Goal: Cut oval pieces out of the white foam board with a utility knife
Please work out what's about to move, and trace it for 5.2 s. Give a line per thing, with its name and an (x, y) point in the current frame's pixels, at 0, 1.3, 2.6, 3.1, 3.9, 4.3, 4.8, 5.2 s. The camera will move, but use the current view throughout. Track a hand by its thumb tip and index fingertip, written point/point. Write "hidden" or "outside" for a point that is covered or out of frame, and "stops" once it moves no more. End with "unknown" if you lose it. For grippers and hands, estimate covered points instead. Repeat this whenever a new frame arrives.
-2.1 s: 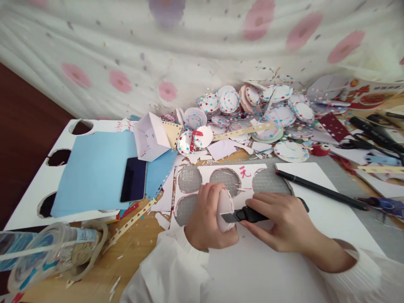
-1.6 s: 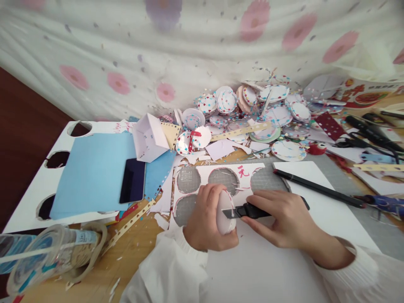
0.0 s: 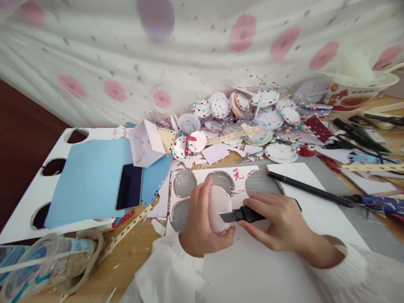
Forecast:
white foam oval piece: (219, 210) (217, 212) (218, 209) (216, 213) (215, 216) (218, 214) (216, 222) (221, 213)
black utility knife: (259, 212) (255, 214) (254, 218) (257, 219) (266, 199) (257, 216) (272, 194) (269, 194)
left hand: (228, 225)/(214, 180) (216, 231)/(220, 193) (220, 226)/(218, 186) (215, 232)/(219, 191) (213, 234)/(219, 192) (218, 230)/(214, 185) (215, 236)/(214, 191) (232, 229)/(217, 187)
right hand: (241, 217)/(246, 212) (237, 219)/(244, 217) (236, 224)/(243, 220) (240, 225)/(246, 220) (249, 202)/(256, 201) (239, 221)/(245, 217) (250, 191)/(259, 195) (248, 193)/(255, 185)

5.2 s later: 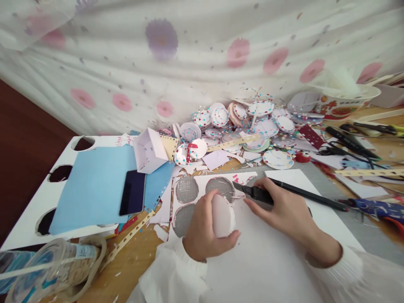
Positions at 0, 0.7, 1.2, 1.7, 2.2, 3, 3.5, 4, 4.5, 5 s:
white foam oval piece: (223, 216) (229, 225) (236, 228) (232, 236) (235, 231) (153, 208) stops
black utility knife: (268, 198) (263, 222) (272, 194) (272, 198) (283, 225) (309, 231) (322, 175) (309, 173) stops
black marker pen with red ends: (307, 194) (307, 194) (307, 194) (307, 194) (307, 194) (307, 194) (307, 194) (304, 194) (291, 188) (307, 228)
left hand: (234, 232)/(219, 191) (227, 241)/(233, 200) (243, 259)/(243, 209) (192, 239)/(182, 209) (240, 250)/(224, 209) (241, 223)/(239, 198) outside/(276, 263) (204, 225)/(200, 194) outside/(296, 261) outside/(194, 280)
right hand: (248, 197)/(254, 189) (260, 210)/(250, 214) (261, 191)/(256, 183) (257, 191)/(253, 184) (265, 213)/(261, 200) (291, 225)/(287, 210) (294, 174)/(284, 167) (288, 204)/(278, 187) (282, 196)/(266, 183) (305, 227)/(294, 202)

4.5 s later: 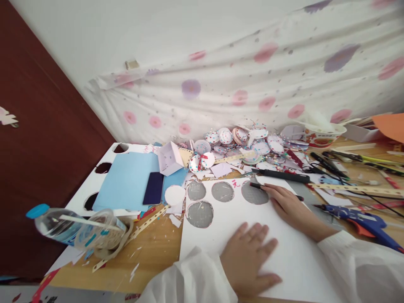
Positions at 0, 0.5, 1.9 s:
black marker pen with red ends: (276, 191) (274, 200) (282, 187)
left hand: (278, 279)/(274, 234) (210, 254)/(207, 220) (253, 295)/(245, 297)
right hand: (271, 197)/(260, 188) (273, 202)/(268, 187) (263, 178)/(254, 183)

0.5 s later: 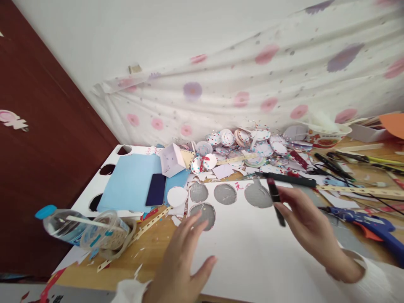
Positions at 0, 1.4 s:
black marker pen with red ends: (276, 203) (285, 190)
left hand: (212, 256)/(209, 222) (257, 299)/(249, 301)
right hand: (276, 204)/(271, 189) (266, 180)/(257, 185)

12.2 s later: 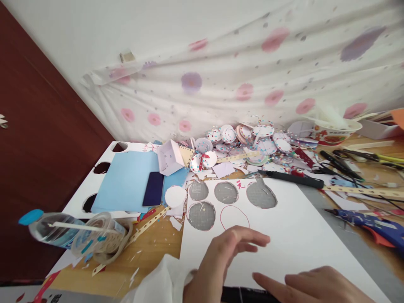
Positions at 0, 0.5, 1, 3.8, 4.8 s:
black marker pen with red ends: hidden hidden (270, 248) (270, 225) (270, 225)
left hand: (228, 228)/(266, 238) (232, 247)/(259, 245) (202, 204)/(204, 197) (147, 201)/(146, 193) (154, 200)/(152, 191)

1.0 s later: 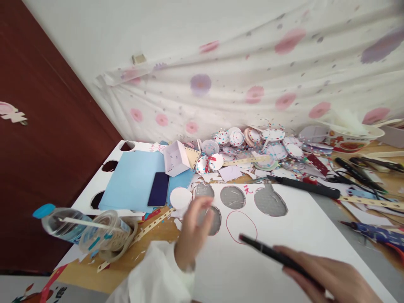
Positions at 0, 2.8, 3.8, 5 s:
black marker pen with red ends: (281, 259) (279, 234) stops
left hand: (208, 207)/(210, 200) (152, 201)/(152, 193) (159, 200)/(157, 191) (159, 195)/(151, 209)
right hand: (291, 272)/(277, 249) (281, 236)/(277, 230) stops

